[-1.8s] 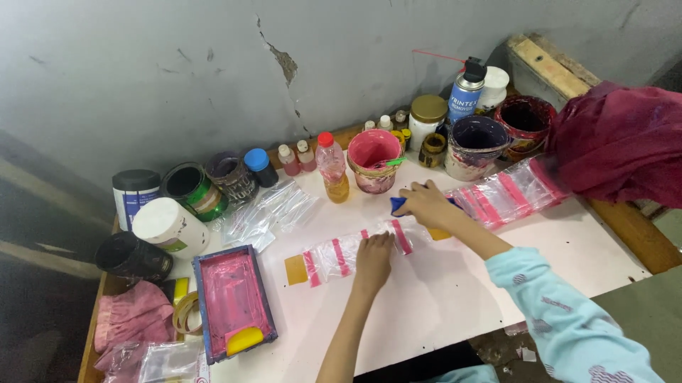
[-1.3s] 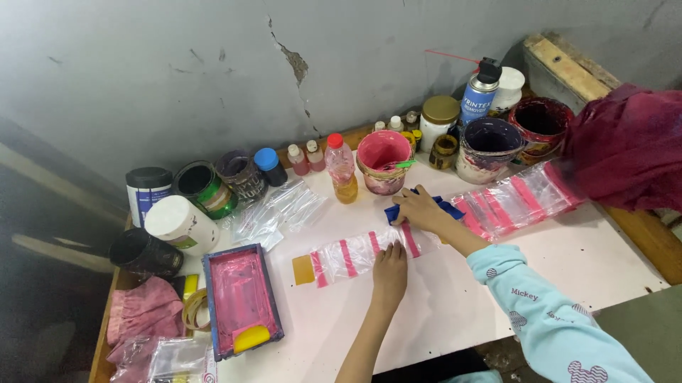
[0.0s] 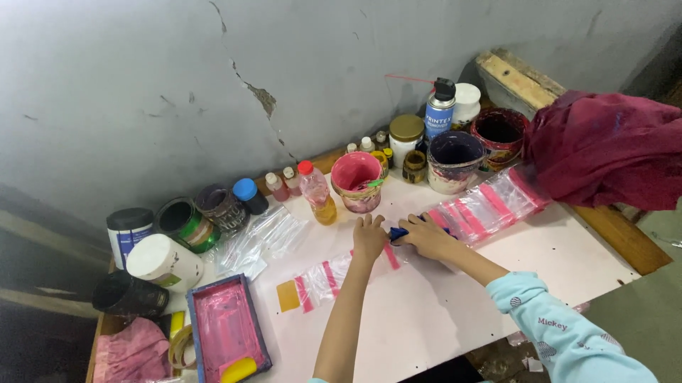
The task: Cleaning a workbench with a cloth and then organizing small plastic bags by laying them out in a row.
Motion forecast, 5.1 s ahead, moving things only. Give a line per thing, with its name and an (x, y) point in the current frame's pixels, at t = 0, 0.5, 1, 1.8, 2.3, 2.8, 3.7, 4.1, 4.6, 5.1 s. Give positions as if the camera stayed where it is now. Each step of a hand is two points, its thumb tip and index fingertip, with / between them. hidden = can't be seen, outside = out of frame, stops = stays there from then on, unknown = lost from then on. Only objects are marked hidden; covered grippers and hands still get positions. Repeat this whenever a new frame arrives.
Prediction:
blue cloth: (416, 231) (415, 235) (415, 236) (426, 248) (439, 260) (418, 300) (406, 311) (381, 318) (336, 343) (408, 306)
left hand: (381, 236)/(382, 236) (378, 239)/(389, 239) (382, 239)/(382, 240) (380, 238)/(384, 241) (373, 240)/(390, 243) (352, 277)/(356, 262) (325, 343)/(332, 339) (328, 341)/(333, 337) (307, 343)/(307, 331) (297, 352)/(300, 337)
right hand: (413, 245)/(402, 248) (410, 246)/(400, 251) (409, 249)/(409, 252) (417, 255)/(406, 262) (429, 269)/(417, 276) (408, 309)/(395, 297) (391, 300)/(386, 283) (367, 312)/(357, 295) (332, 345)/(317, 328) (396, 315)/(382, 296)

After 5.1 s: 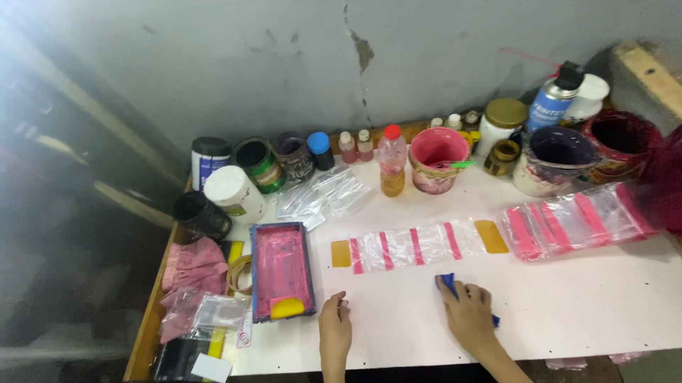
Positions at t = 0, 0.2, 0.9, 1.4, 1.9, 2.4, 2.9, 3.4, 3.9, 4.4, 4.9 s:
blue cloth: (464, 299) (391, 307) (352, 326) (352, 326) (352, 326) (352, 326) (352, 326) hidden hidden hidden hidden
clear plastic bag strip with pink stripes: (413, 246) (413, 246) (408, 250) (408, 249) (408, 249) (409, 248) (449, 227) (561, 230) (552, 224) (548, 228) (577, 221)
left hand: (341, 308)/(345, 296) (337, 309)/(338, 296) (344, 236)/(343, 232) (343, 235)/(343, 236) (346, 233)/(345, 234) (346, 233)/(346, 234) (380, 235)/(382, 238) (482, 222)/(481, 224) (493, 215)/(491, 215) (493, 207)/(486, 202) (463, 231)/(461, 226)
right hand: (446, 304)/(435, 282) (372, 312)/(367, 292) (470, 228)/(466, 220) (468, 226)/(464, 224) (468, 227)/(467, 224) (467, 227)/(467, 224) (516, 208)/(516, 207) (652, 207)/(647, 203) (623, 192)/(628, 183) (630, 192)/(631, 188) (475, 241)/(470, 229)

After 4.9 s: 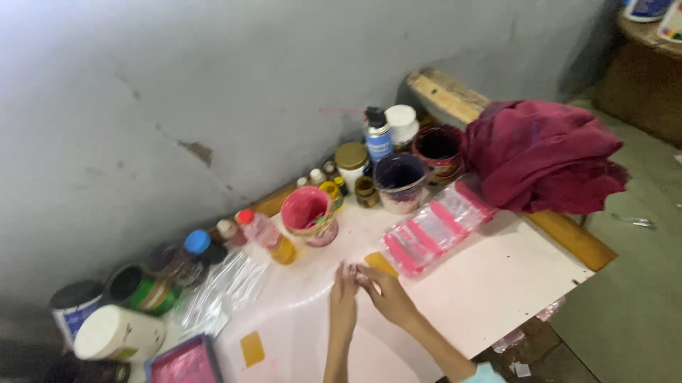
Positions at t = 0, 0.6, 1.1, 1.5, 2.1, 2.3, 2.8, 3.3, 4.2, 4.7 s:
blue cloth: hidden outside (308, 362) (305, 346) (268, 360) (268, 357) (265, 353) (292, 315) (320, 321) (284, 373)
left hand: (346, 277)/(348, 270) outside/(279, 382) (282, 370)/(279, 351) (281, 354)/(274, 344) (301, 356)/(268, 331) (274, 346)/(266, 330) (241, 346)/(256, 353) (236, 327)/(250, 320) (318, 316)/(294, 301) (304, 373)/(281, 355)
right hand: (363, 280)/(357, 268) outside (363, 299)/(358, 299) (340, 307)/(347, 272) (305, 336)/(294, 331) (304, 317)/(296, 313) (305, 324)/(297, 321) (358, 267)/(344, 252) (337, 307)/(348, 272) (299, 364)/(287, 344)

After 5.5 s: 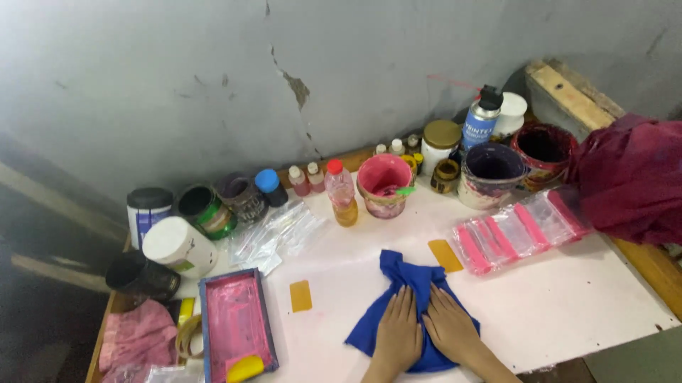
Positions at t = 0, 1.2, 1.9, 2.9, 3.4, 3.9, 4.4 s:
blue cloth: (413, 315) (316, 314) (319, 336) (349, 363) (350, 367) (349, 366) (351, 360)
red-capped plastic bottle of yellow liquid: (341, 194) (341, 194) (327, 206) (333, 247) stops
left hand: (417, 321)/(413, 290) (317, 320)/(304, 296) (314, 342)/(305, 319) (345, 371)/(350, 349) (349, 381)/(355, 362) (347, 382)/(355, 363) (348, 372)/(354, 354)
right hand: (420, 309)/(418, 290) (317, 311)/(309, 291) (316, 218)/(320, 189) (342, 260)/(323, 260) (339, 258)/(321, 261) (335, 257)/(320, 261) (351, 263)/(322, 261)

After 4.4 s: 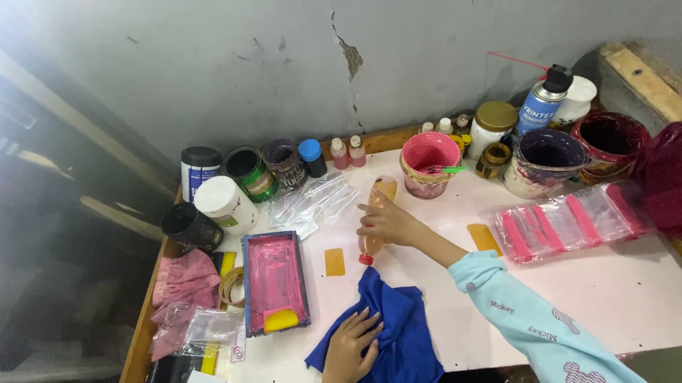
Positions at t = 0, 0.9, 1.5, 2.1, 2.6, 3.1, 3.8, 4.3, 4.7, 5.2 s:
blue cloth: (382, 328) (382, 327) (380, 325) (382, 325) (424, 326) (408, 302) (396, 325) (399, 259) (463, 296) (376, 317)
red-capped plastic bottle of yellow liquid: (376, 220) (365, 215) (369, 170) (386, 164) stops
left hand: (379, 339)/(385, 323) (380, 340)/(386, 326) (380, 339)/(386, 325) (379, 336)/(382, 323) (405, 318)/(385, 299) (414, 308)/(382, 288) (412, 334)/(381, 318) (397, 255)/(375, 233) (455, 293)/(445, 262) (377, 318)/(357, 291)
right hand: (388, 238)/(359, 233) (371, 237)/(343, 225) (357, 181)/(356, 157) (376, 189)/(404, 154) (428, 310)/(430, 290) (412, 272)/(407, 248) (378, 310)/(355, 302) (406, 242)/(401, 223) (454, 269)/(463, 247) (366, 298)/(354, 277)

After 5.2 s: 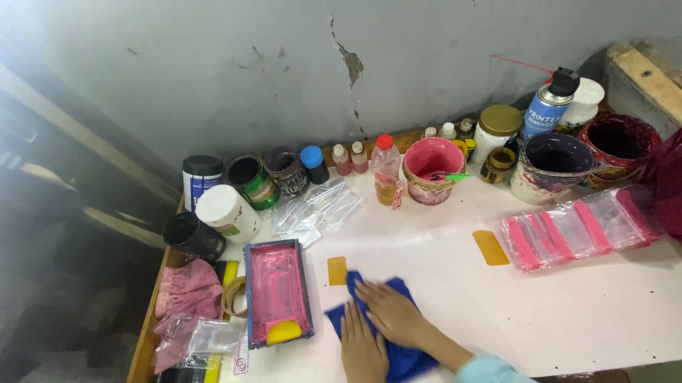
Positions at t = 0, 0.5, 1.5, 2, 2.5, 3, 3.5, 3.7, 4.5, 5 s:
blue cloth: (378, 328) (379, 287) (453, 259) (473, 310) (485, 339) (438, 293) (445, 295) (447, 292) (457, 262) (358, 275)
left hand: (380, 328)/(359, 302) (372, 286)/(357, 262) (446, 251)/(441, 226) (467, 299)/(466, 269) (482, 345)/(470, 308) (435, 296)/(411, 273) (436, 300)/(412, 277) (440, 297)/(415, 275) (456, 270)/(432, 241) (355, 285)/(326, 267)
right hand: (368, 309)/(356, 287) (374, 270)/(367, 247) (455, 245)/(456, 225) (475, 296)/(471, 269) (484, 326)/(475, 298) (430, 267)/(422, 247) (434, 266)/(440, 244) (433, 257)/(435, 237) (446, 236)/(462, 216) (343, 260)/(343, 236)

